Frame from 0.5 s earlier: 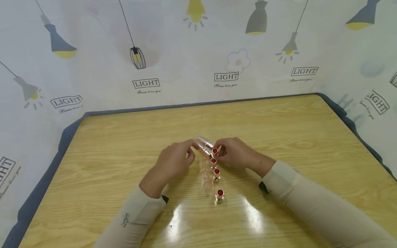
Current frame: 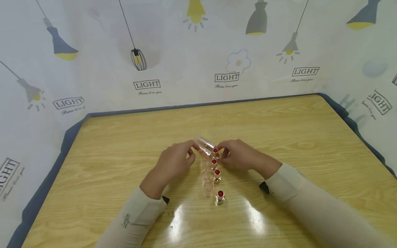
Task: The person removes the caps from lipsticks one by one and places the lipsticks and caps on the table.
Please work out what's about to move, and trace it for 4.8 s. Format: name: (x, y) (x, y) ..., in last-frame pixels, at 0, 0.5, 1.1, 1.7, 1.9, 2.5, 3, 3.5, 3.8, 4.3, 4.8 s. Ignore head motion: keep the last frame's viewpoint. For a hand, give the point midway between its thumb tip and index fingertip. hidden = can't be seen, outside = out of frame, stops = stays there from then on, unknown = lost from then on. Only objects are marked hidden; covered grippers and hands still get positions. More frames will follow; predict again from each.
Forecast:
red lipstick in metallic tube: (206, 149) (204, 150) (206, 150) (205, 147) (205, 147) (194, 133) (208, 130) (228, 150) (229, 153) (230, 158) (227, 158)
clear pink lipstick cap: (201, 146) (199, 147) (201, 147) (199, 146) (199, 146) (187, 135) (199, 131) (216, 150) (217, 155) (218, 160) (215, 161)
left hand: (198, 151) (203, 145) (203, 146) (201, 145) (199, 146) (190, 136) (199, 133) (221, 150) (223, 152) (224, 159) (223, 160)
right hand: (217, 155) (231, 150) (231, 150) (231, 151) (229, 152) (229, 153) (230, 144) (227, 147) (227, 151) (226, 156) (226, 157)

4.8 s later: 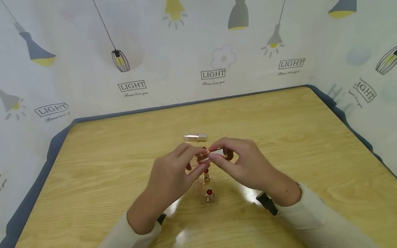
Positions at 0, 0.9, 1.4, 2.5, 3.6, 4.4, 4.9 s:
red lipstick in metallic tube: (212, 156) (214, 155) (224, 143) (214, 144) (212, 147) (212, 146) (209, 148)
clear pink lipstick cap: (201, 159) (203, 159) (201, 153) (181, 149) (207, 213) (209, 204) (203, 206)
red lipstick in metallic tube: (210, 195) (210, 195) (210, 195) (210, 195) (210, 195) (209, 185) (208, 186)
left hand: (207, 158) (208, 158) (202, 154) (185, 150) (209, 209) (211, 202) (205, 205)
right hand: (209, 154) (210, 153) (222, 141) (214, 147) (212, 148) (214, 150) (211, 151)

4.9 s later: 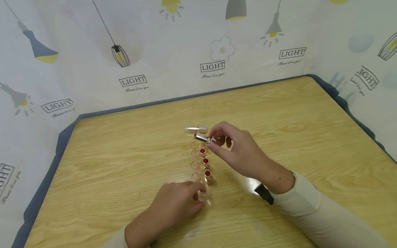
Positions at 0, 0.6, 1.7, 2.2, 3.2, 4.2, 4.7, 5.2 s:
red lipstick in metallic tube: (207, 139) (205, 140) (208, 161) (213, 191) stops
left hand: (205, 194) (201, 193) (193, 148) (189, 148) stops
right hand: (208, 142) (205, 143) (205, 164) (210, 190) (219, 178) (204, 131) (202, 131) (205, 128)

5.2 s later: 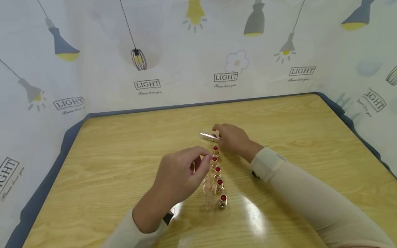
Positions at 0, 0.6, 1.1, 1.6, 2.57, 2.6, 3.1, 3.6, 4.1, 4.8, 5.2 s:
red lipstick in metallic tube: (211, 138) (216, 138) (216, 140) (215, 154) (221, 159) (221, 159) (221, 160) (224, 158) (224, 152) (225, 146) (228, 143)
clear pink lipstick cap: (204, 136) (209, 138) (208, 135) (205, 153) (211, 159) (211, 159) (210, 160) (206, 159) (205, 153) (198, 145) (195, 143)
left hand: (209, 157) (210, 158) (210, 151) (213, 151) (218, 158) (218, 159) (218, 158) (215, 158) (209, 150) (200, 144) (196, 142)
right hand: (216, 136) (221, 139) (219, 142) (215, 155) (219, 161) (219, 162) (220, 161) (223, 160) (224, 155) (226, 150) (228, 149)

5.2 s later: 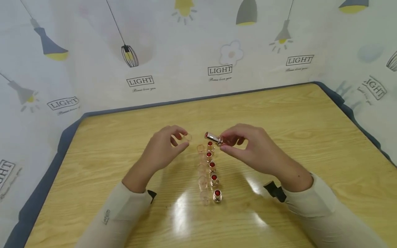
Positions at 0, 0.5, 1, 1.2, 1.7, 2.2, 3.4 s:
red lipstick in metallic tube: (216, 140) (219, 137) (220, 136) (219, 135) (218, 134) (222, 131) (211, 138)
clear pink lipstick cap: (186, 140) (195, 140) stops
left hand: (190, 139) (197, 139) (196, 142) (198, 143) (192, 142) (196, 142) (195, 145)
right hand: (220, 145) (223, 141) (223, 140) (223, 140) (221, 141) (224, 136) (212, 143)

